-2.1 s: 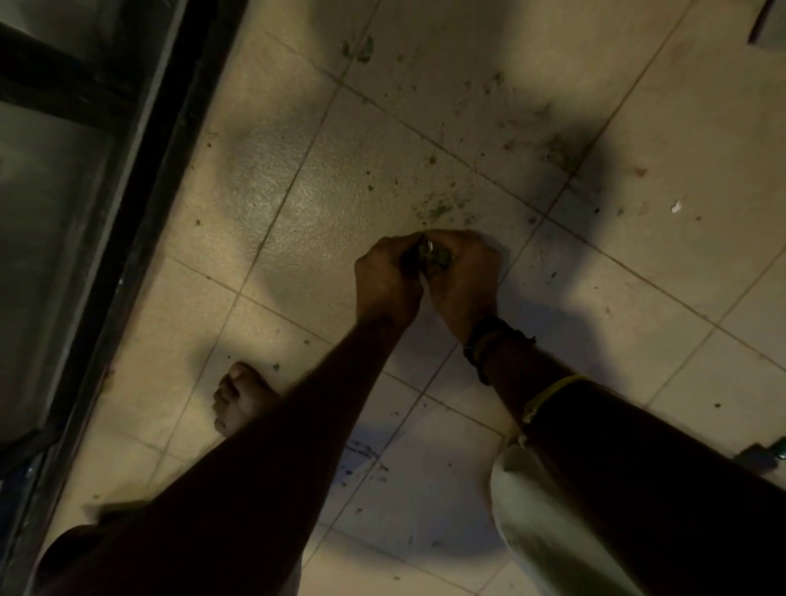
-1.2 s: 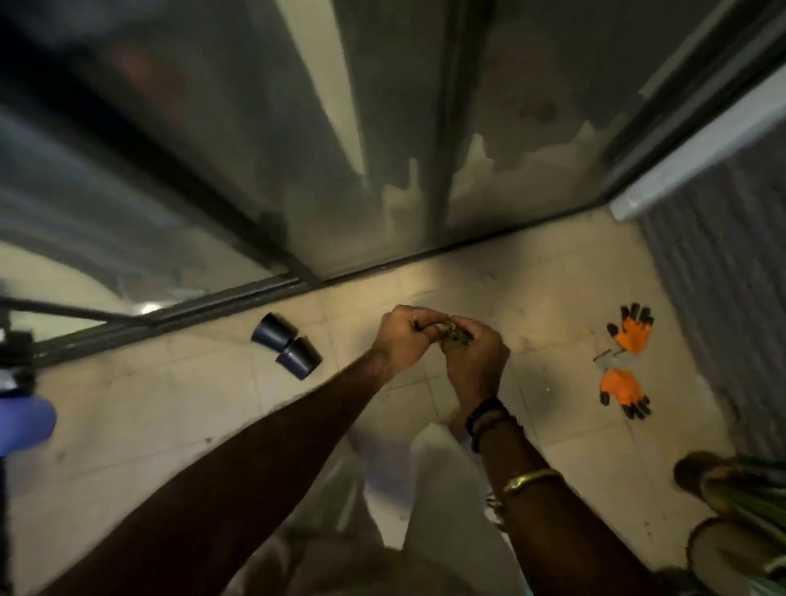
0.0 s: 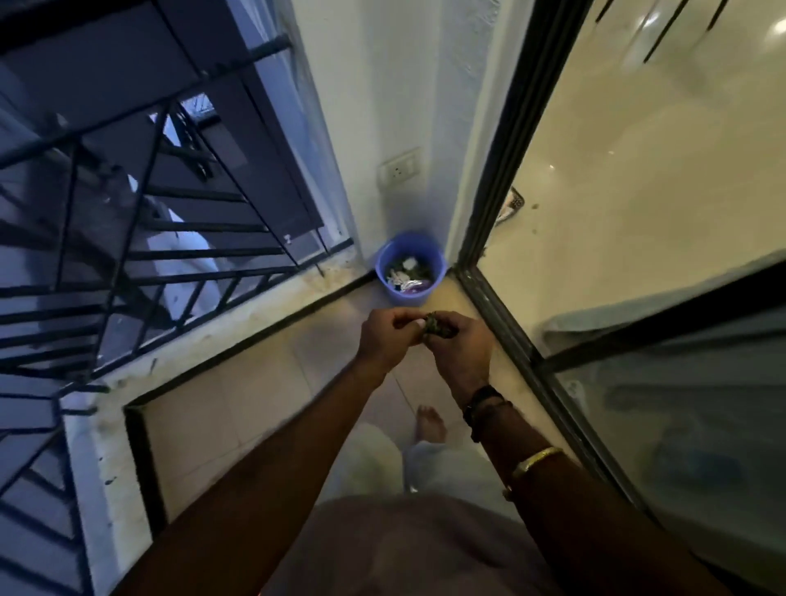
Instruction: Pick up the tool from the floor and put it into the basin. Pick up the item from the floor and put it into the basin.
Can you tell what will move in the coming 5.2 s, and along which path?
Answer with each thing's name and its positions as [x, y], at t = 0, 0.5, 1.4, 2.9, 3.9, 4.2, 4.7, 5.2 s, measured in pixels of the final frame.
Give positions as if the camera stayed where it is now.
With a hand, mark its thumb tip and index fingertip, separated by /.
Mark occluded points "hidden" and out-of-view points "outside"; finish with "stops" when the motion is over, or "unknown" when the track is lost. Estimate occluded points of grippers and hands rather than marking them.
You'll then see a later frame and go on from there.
bunch of green leaves: [436, 324] [408, 252] hidden hidden hidden hidden hidden hidden
left hand: [417, 324]/[421, 316] [397, 253]/[404, 250] [386, 322]/[390, 323] [475, 429]/[485, 443] outside outside outside outside
right hand: [421, 332]/[422, 317] [402, 252]/[405, 248] [391, 323]/[393, 320] [446, 570]/[459, 575] outside outside outside outside

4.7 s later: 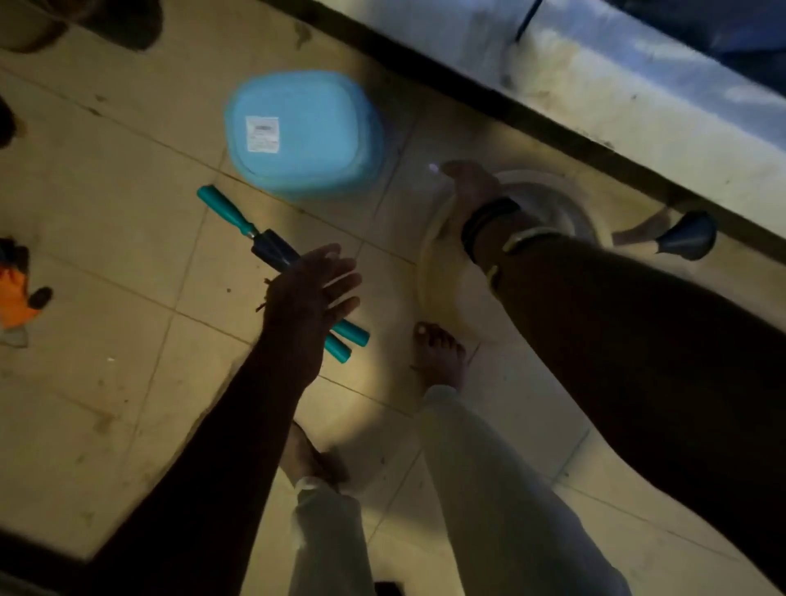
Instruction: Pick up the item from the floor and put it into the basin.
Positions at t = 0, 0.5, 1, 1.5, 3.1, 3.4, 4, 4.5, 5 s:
beige watering can: [473, 280] [486, 311] hidden hidden outside outside outside stops
orange spray bottle: [767, 408] [767, 408] [767, 408] [767, 408] [767, 408] [767, 408] [767, 408] [767, 408] outside
left hand: [334, 265]/[343, 257] [429, 344]/[406, 315] unknown
right hand: [436, 172]/[438, 175] [544, 369]/[546, 349] unknown

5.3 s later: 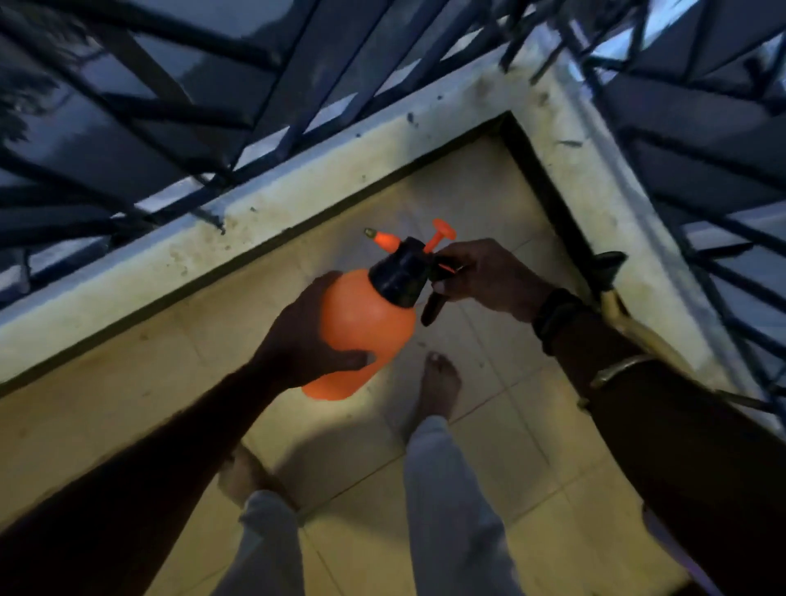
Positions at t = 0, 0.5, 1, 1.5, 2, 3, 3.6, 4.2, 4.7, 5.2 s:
orange spray bottle: [364, 322] [533, 214] [540, 216] stops
left hand: [389, 347]/[364, 291] [556, 193]/[519, 158] [539, 186]/[502, 175] [516, 314]/[469, 303] unknown
right hand: [444, 289]/[439, 270] [595, 212]/[589, 209] [598, 235]/[611, 222] [659, 258]/[661, 184] unknown

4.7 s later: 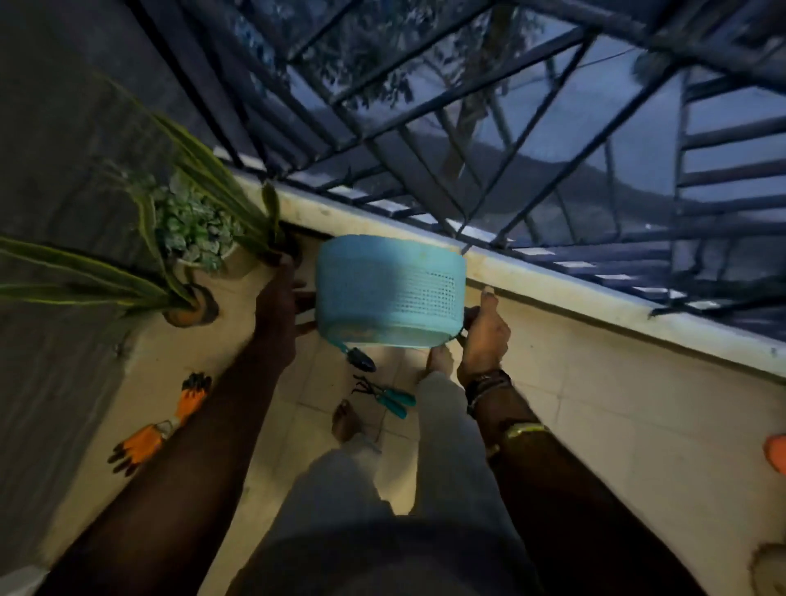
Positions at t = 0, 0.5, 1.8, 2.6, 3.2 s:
light blue plastic basin: [391, 291] [535, 370] outside [763, 398] outside
left hand: [293, 259]/[312, 285] [475, 358]/[484, 342] outside [730, 388]/[731, 382] outside
right hand: [487, 289]/[458, 311] [649, 425]/[626, 423] outside outside/[783, 409] outside

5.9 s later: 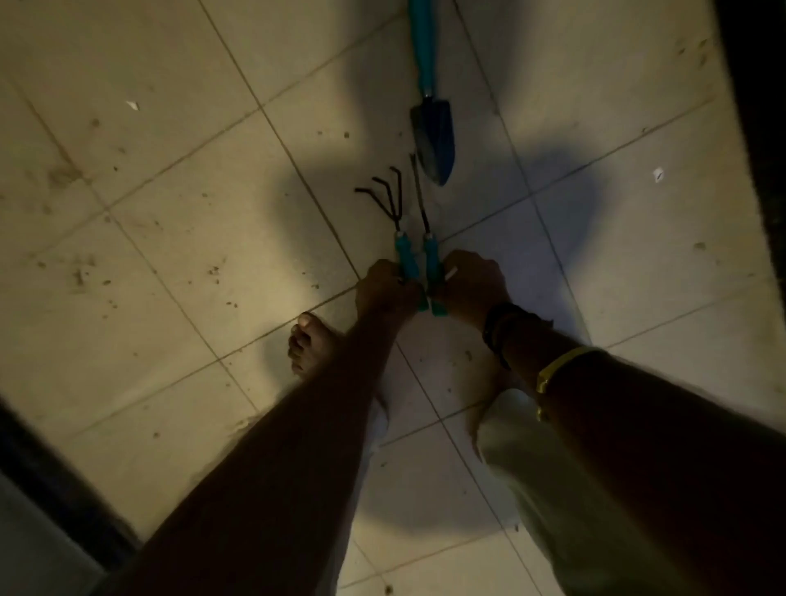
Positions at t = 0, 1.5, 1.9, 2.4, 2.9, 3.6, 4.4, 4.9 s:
teal-handled three-prong hand rake: [400, 240] hidden hidden outside outside outside hidden hidden
teal-handled narrow weeder: [430, 245] hidden outside outside outside hidden hidden hidden

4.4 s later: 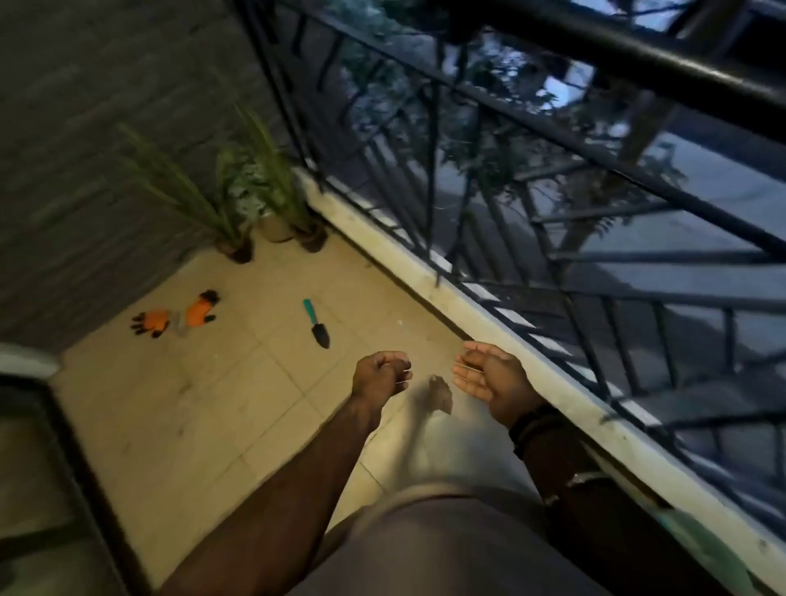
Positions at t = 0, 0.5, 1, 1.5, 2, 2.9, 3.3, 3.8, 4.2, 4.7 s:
teal-handled trowel: [316, 323] [316, 323] [316, 323] [314, 325] [234, 259] [274, 209] [476, 385] outside outside [725, 577]
left hand: [395, 360]/[400, 357] [262, 291]/[264, 285] [247, 293]/[247, 290] [273, 319]/[273, 317] [233, 272]/[235, 269] [265, 231]/[274, 221] [439, 375]/[451, 377] [701, 570]/[710, 561] outside [701, 564]/[693, 554]
right hand: [458, 349]/[455, 342] [311, 254]/[307, 256] [277, 278]/[275, 277] [304, 315]/[313, 314] [240, 258]/[249, 258] [247, 241]/[263, 237] [431, 383]/[436, 385] [728, 570]/[725, 575] outside outside

